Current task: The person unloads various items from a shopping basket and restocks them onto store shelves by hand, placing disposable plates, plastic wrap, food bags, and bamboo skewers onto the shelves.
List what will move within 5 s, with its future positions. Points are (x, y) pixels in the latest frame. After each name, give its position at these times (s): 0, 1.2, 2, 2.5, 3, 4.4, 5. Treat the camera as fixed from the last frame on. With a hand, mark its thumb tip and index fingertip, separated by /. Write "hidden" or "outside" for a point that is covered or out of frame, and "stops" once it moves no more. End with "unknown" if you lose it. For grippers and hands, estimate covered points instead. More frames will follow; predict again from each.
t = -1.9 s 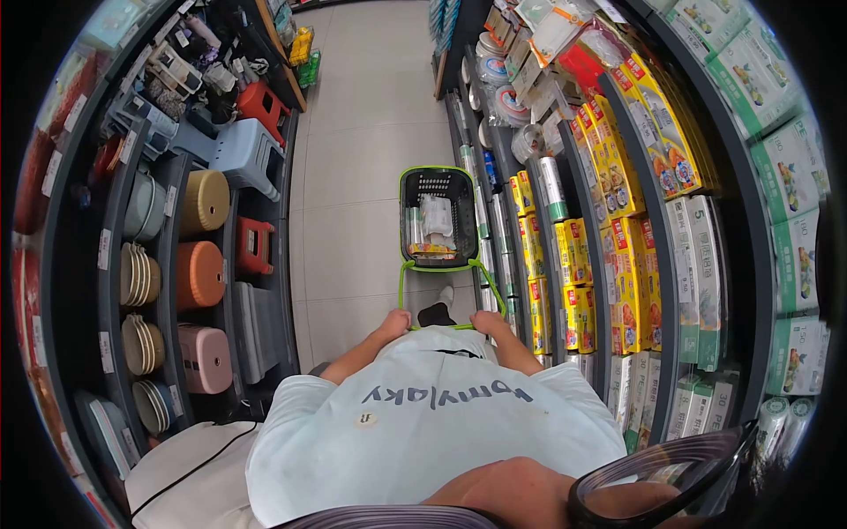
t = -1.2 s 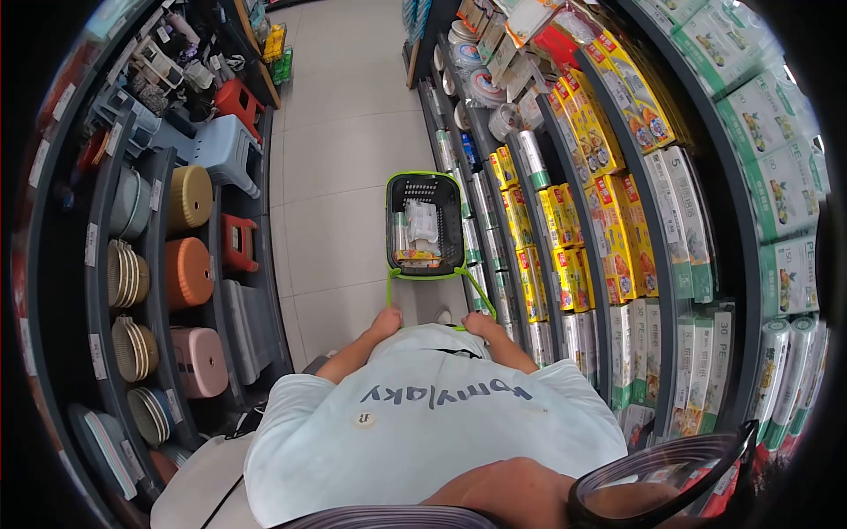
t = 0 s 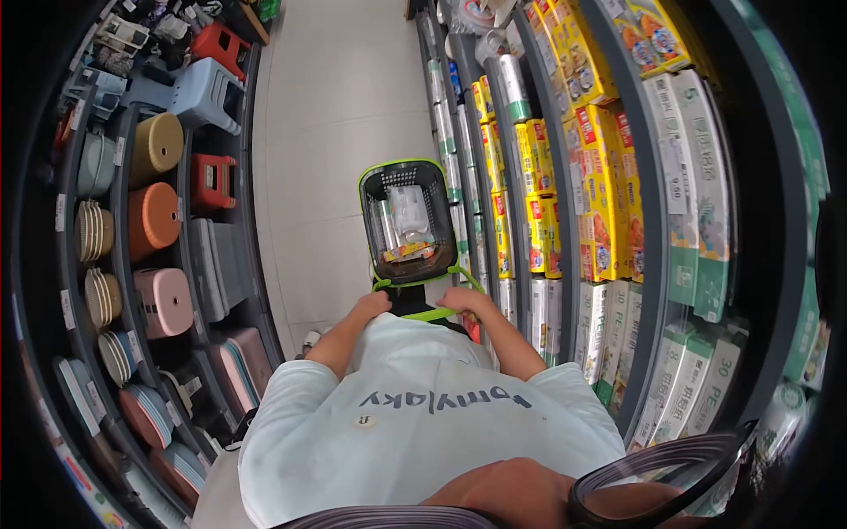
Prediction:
black shopping basket with green handle: (408, 222) (409, 228) (409, 228) (409, 228) (409, 228) (409, 228) (383, 192)
yellow cling wrap box: (409, 250) (409, 250) (409, 245) (407, 244) (405, 242) (390, 235) (344, 218)
left hand: (388, 304)/(384, 304) (396, 262)/(396, 265) (398, 256)/(390, 255) (401, 252)/(390, 251) (398, 251)/(393, 249) (384, 256)/(384, 242) (328, 260)/(327, 243)
right hand: (438, 301)/(451, 310) (419, 246)/(422, 251) (427, 253)/(429, 257) (423, 253)/(424, 257) (423, 251)/(425, 255) (415, 303)/(425, 305) (423, 322)/(436, 316)

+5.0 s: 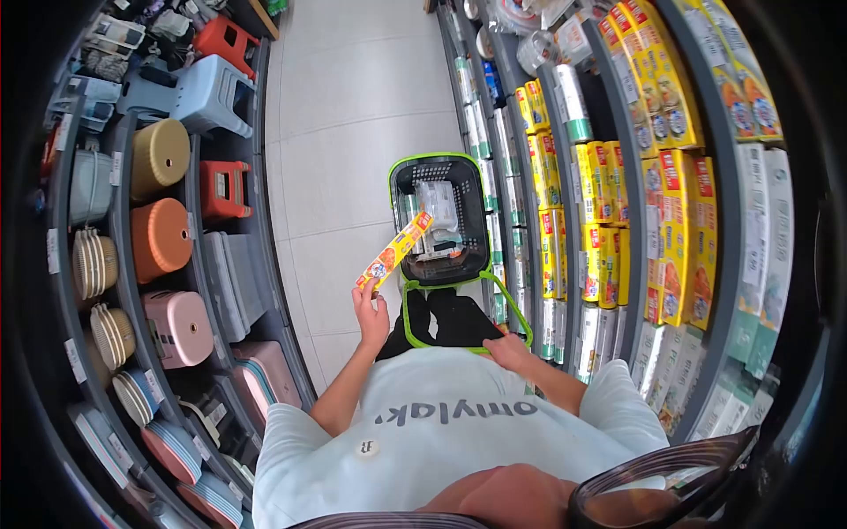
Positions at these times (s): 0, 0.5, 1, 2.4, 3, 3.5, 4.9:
black shopping basket with green handle: (439, 220) (438, 179) (498, 106) stops
yellow cling wrap box: (396, 250) (415, 208) (527, 135) (599, 183) (564, 154) (593, 173) (682, 251)
left hand: (380, 299)/(377, 279) (387, 268)/(384, 249) (469, 204)/(459, 172) (578, 227)/(558, 114) (536, 56)/(504, 30) (542, 72)/(532, 47) (704, 235)/(715, 193)
right hand: (479, 356)/(491, 348) (445, 305)/(459, 301) (486, 278)/(484, 276) (620, 272)/(625, 216) (667, 263)/(650, 234) (689, 257)/(673, 235) (691, 334)/(703, 336)

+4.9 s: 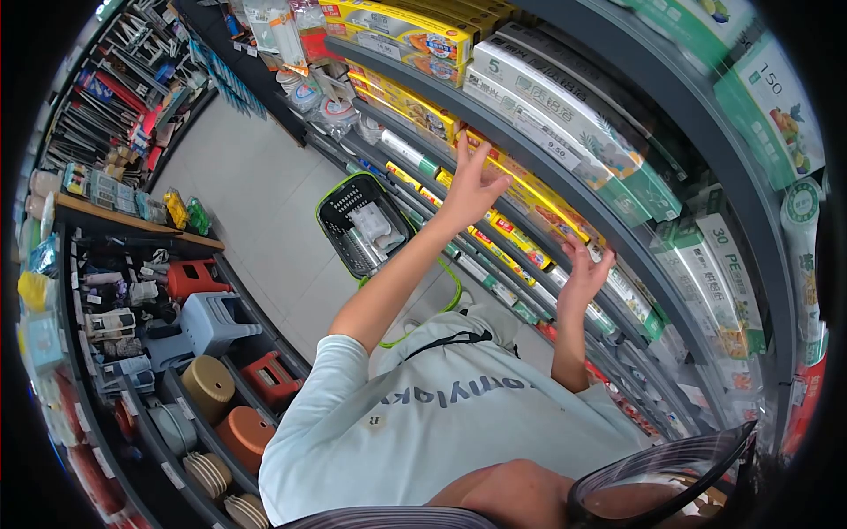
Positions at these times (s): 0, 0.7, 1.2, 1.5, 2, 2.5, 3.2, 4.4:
black shopping basket with green handle: (367, 227) (367, 227) (339, 240) (325, 240) (319, 234) (312, 208) (318, 187) (313, 180)
left hand: (507, 178)/(491, 138) (415, 337)/(411, 333) (402, 359)/(391, 347) (392, 361)/(384, 347) (373, 344)/(366, 337) (361, 305)/(355, 307) (342, 260)/(341, 275) (328, 251)/(328, 258)
right hand: (580, 246)/(606, 230) (460, 283)/(462, 263) (437, 327)/(438, 315) (416, 336)/(419, 321) (396, 329)/(402, 316) (389, 285)/(398, 279) (374, 231)/(393, 233) (366, 210)/(377, 216)

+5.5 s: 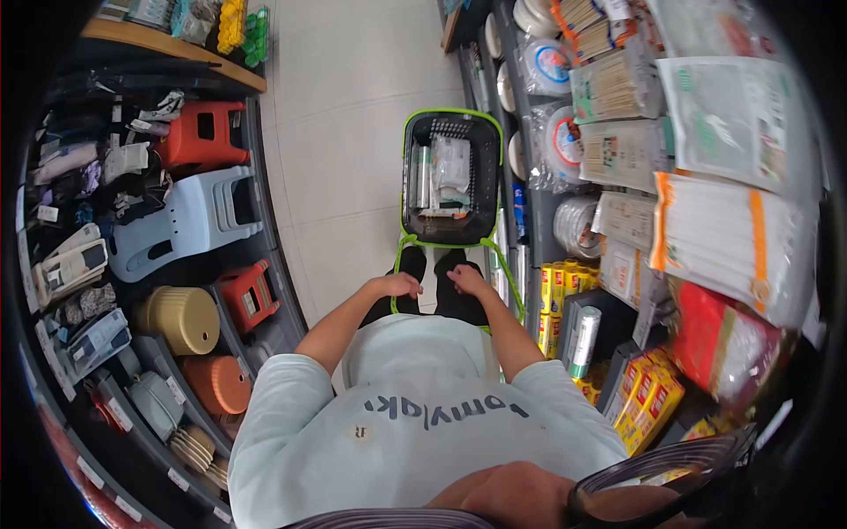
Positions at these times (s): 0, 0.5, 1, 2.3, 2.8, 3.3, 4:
black shopping basket with green handle: (451, 179) (451, 169) (450, 181) (453, 187) (423, 148) stops
white and orange bag of food covers: (451, 164) (451, 164) (451, 164) (462, 167) (452, 208) (462, 205) (511, 210)
left hand: (419, 289)/(422, 293) (423, 227)/(420, 230) (440, 228)/(439, 229) (450, 233)/(448, 231) (429, 210)/(443, 218) (456, 233)/(440, 193) (512, 355)/(499, 286)
right hand: (447, 273)/(453, 279) (462, 222)/(467, 224) (472, 203)/(478, 204) (452, 183)/(454, 184) (466, 194)/(468, 191) (510, 275)/(515, 258) (566, 348)/(609, 287)

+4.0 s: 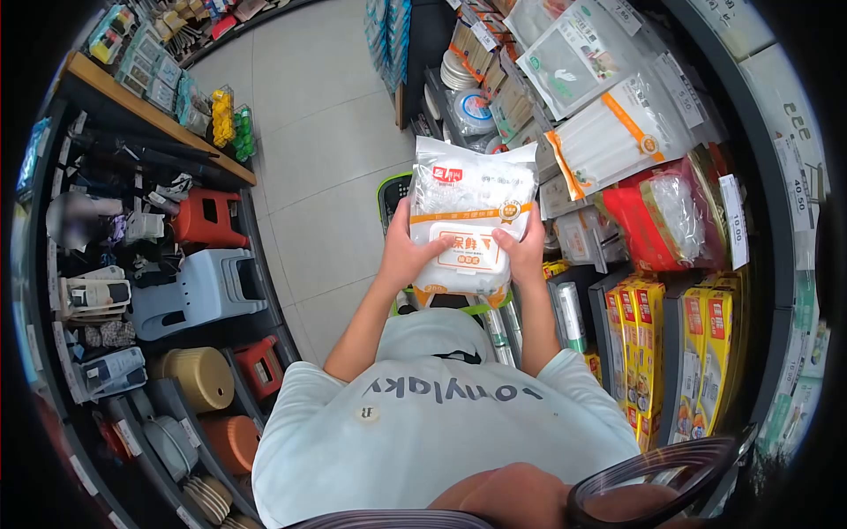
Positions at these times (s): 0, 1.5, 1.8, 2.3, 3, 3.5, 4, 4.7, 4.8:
white and orange bag of food covers: (468, 222) (415, 240) (440, 241) (490, 255) (535, 287) (531, 294) (541, 274) (561, 257) (563, 256)
left hand: (453, 238)/(432, 200) (387, 232)/(416, 220) (387, 225)/(413, 217) (438, 229)/(465, 226) (547, 288)/(512, 227) (536, 232)/(541, 234) (562, 249)/(557, 252) (580, 226)/(580, 231) (582, 225)/(583, 230)
right hand: (494, 231)/(514, 192) (438, 269)/(453, 231) (475, 271)/(471, 246) (550, 263)/(545, 242) (579, 265)/(549, 258) (570, 271)/(544, 265) (562, 302)/(573, 285) (556, 305)/(580, 281) (559, 301)/(585, 277)

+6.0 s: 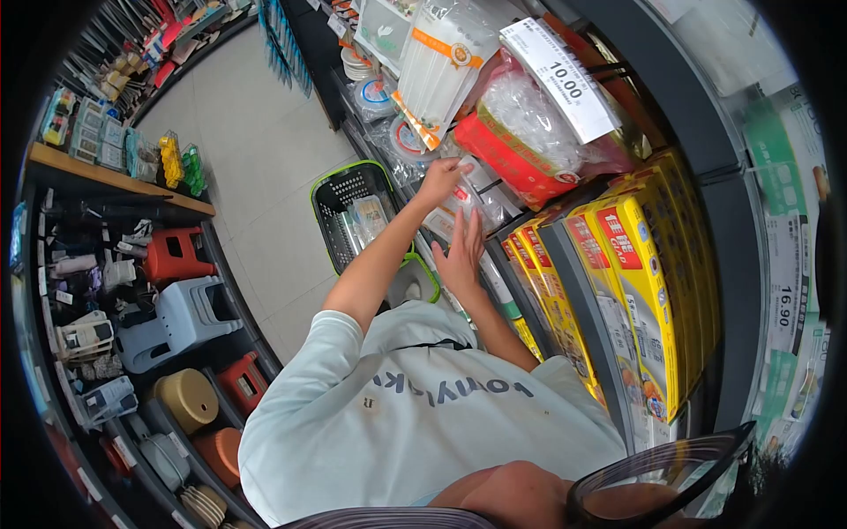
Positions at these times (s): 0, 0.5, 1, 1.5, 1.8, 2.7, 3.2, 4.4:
black shopping basket with green handle: (355, 216) (355, 216) (353, 220) (343, 213) (339, 206) (315, 186) (300, 180) (303, 155)
left hand: (470, 169)/(469, 175) (459, 179)/(443, 161) (369, 325)/(360, 331) (373, 325)/(361, 323) (361, 315)/(351, 314) (317, 286)/(312, 291) (291, 268)/(291, 281) (299, 233)/(299, 245)
right hand: (437, 245)/(465, 208) (406, 325)/(404, 308) (401, 309)/(414, 305) (398, 297)/(413, 297) (389, 288)/(400, 288) (349, 267)/(367, 267) (317, 254)/(336, 257) (330, 217)/(348, 222)

